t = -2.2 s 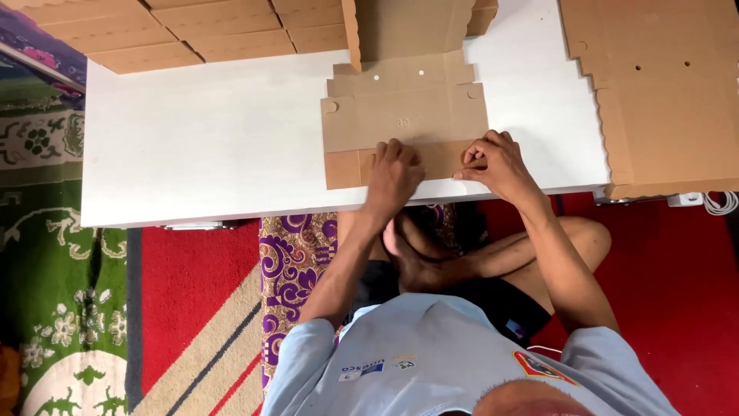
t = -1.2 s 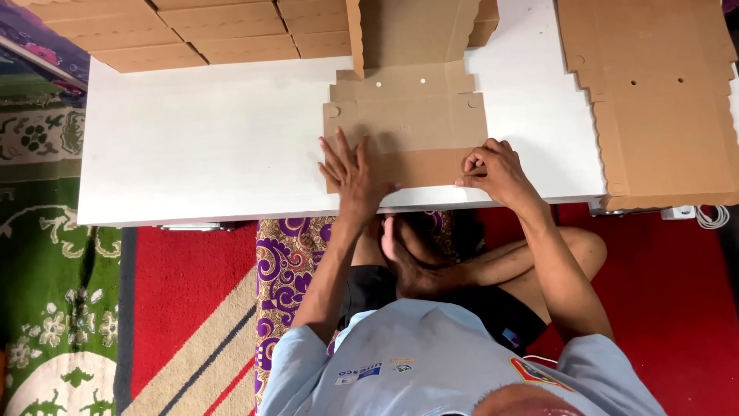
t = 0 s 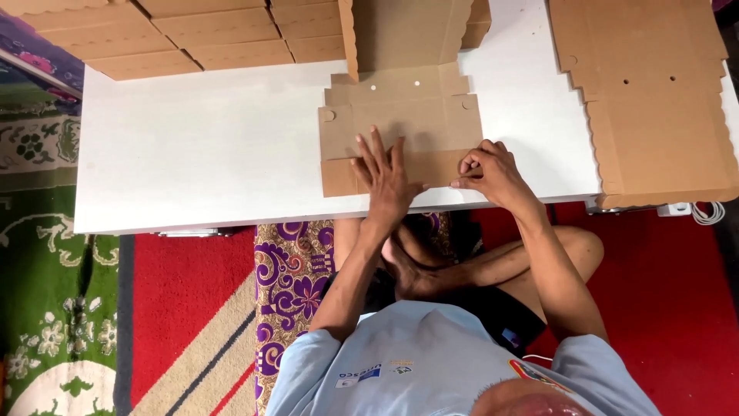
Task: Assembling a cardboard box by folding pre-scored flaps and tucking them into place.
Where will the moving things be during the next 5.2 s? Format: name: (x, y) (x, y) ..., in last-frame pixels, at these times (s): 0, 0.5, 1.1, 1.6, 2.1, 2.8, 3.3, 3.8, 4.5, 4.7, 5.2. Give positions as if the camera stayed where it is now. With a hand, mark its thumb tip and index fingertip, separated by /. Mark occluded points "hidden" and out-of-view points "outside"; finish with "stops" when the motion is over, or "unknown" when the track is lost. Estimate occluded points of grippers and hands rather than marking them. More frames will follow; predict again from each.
left hand: (425, 187)/(402, 139) (357, 196)/(326, 150) (451, 183)/(437, 144) (399, 190)/(367, 145) (396, 187)/(370, 143) (429, 189)/(405, 138) (360, 195)/(329, 149) (452, 186)/(442, 148) (369, 196)/(337, 152) (356, 196)/(326, 152) (451, 186)/(447, 150)

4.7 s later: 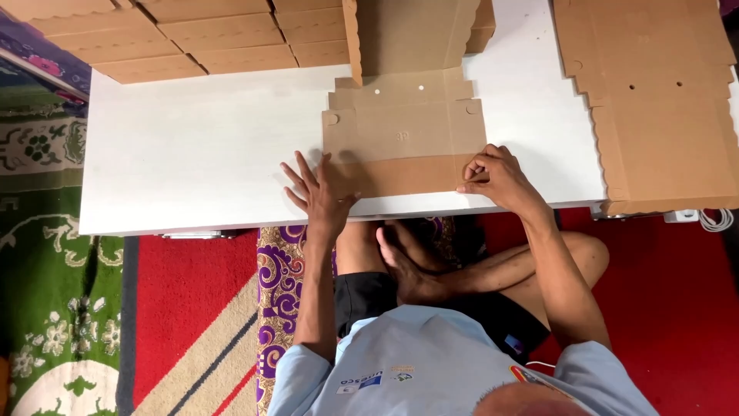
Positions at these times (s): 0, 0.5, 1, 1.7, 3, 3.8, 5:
left hand: (357, 199)/(328, 155) (452, 189)/(448, 154) (431, 192)/(411, 151) (370, 189)/(339, 155) (368, 198)/(342, 159) (453, 190)/(445, 152) (422, 183)/(412, 147)

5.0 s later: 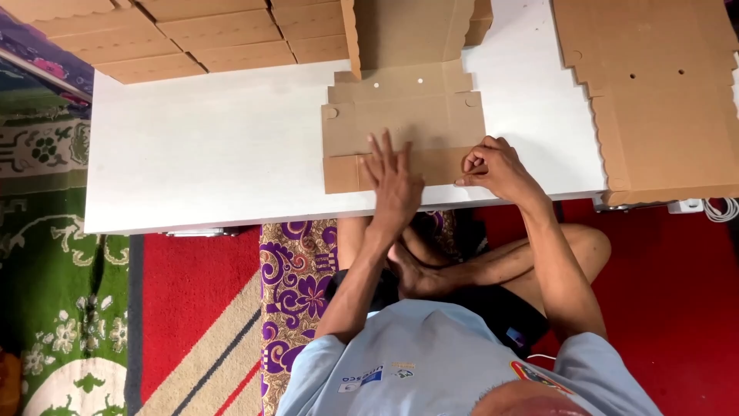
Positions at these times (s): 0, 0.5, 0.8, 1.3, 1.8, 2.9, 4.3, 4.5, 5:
left hand: (421, 177)/(410, 142) (443, 186)/(428, 147) (396, 188)/(369, 147) (394, 183)/(369, 142) (450, 185)/(434, 144) (451, 184)/(437, 144) (454, 180)/(444, 141) (454, 183)/(438, 140) (450, 185)/(424, 137)

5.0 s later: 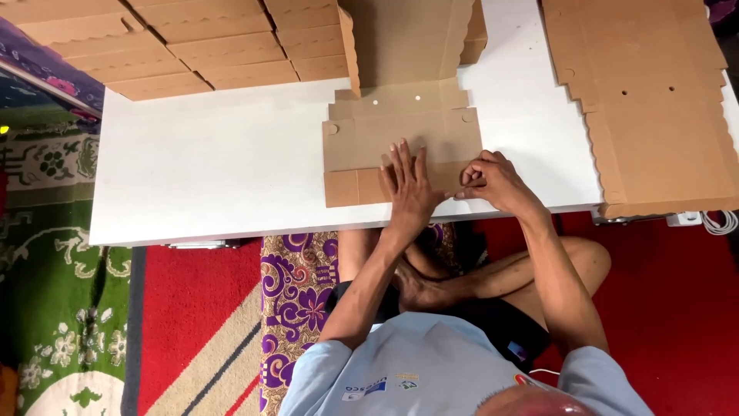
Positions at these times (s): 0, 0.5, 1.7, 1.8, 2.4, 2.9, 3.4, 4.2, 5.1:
left hand: (448, 194)/(423, 148) (365, 205)/(324, 158) (420, 197)/(395, 154) (407, 197)/(382, 155) (375, 195)/(350, 159) (448, 192)/(438, 153) (389, 199)/(361, 157) (455, 188)/(445, 147) (368, 202)/(336, 161)
right hand: (456, 198)/(467, 186) (456, 198)/(463, 181) (455, 197)/(456, 165) stops

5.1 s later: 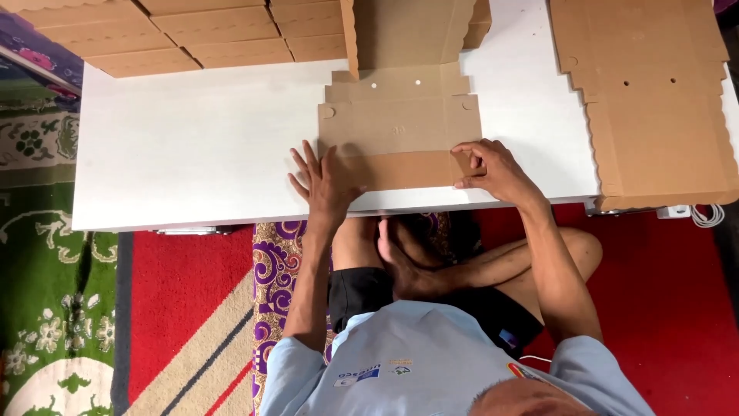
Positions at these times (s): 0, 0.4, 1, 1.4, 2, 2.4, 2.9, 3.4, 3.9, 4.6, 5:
left hand: (366, 192)/(334, 149) (425, 179)/(412, 137) (416, 187)/(396, 143) (357, 189)/(331, 146) (450, 184)/(439, 142) (396, 190)/(377, 145) (362, 191)/(345, 164) (354, 192)/(355, 186) (352, 184)/(359, 183) (351, 189)/(358, 185) (350, 190)/(355, 184)
right hand: (454, 189)/(456, 155) (454, 188)/(456, 154) (455, 189)/(457, 154) (455, 187)/(456, 153) (454, 188)/(459, 153) (456, 188)/(458, 155) (443, 184)/(441, 160) (368, 189)/(377, 178) (405, 191)/(416, 181) (387, 190)/(393, 181) (369, 192)/(376, 179)

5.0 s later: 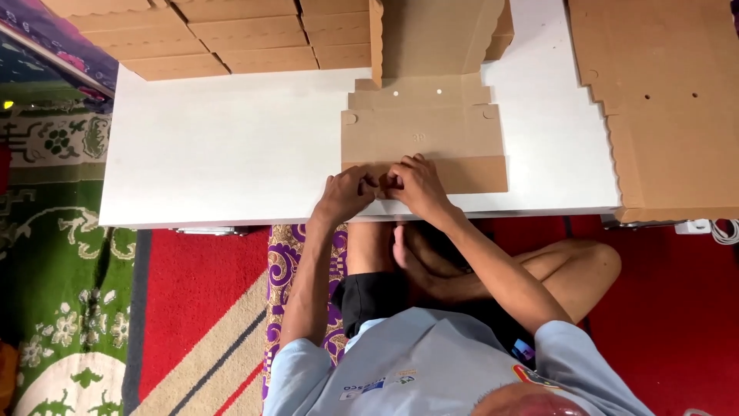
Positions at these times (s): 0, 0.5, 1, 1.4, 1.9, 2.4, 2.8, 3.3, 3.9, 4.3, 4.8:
left hand: (368, 193)/(372, 188) (368, 198)/(374, 191) (369, 196)/(372, 190) (372, 192)/(375, 187) (399, 189)/(393, 175) (464, 189)/(460, 173) (438, 189)/(430, 170) (399, 187)/(393, 177) (462, 192)/(459, 180) (406, 190)/(396, 177) (422, 190)/(421, 180)
right hand: (386, 195)/(393, 183) (470, 195)/(485, 186) (390, 197)/(391, 180) (399, 196)/(409, 185) (473, 195)/(485, 180) (470, 193)/(482, 180) stops

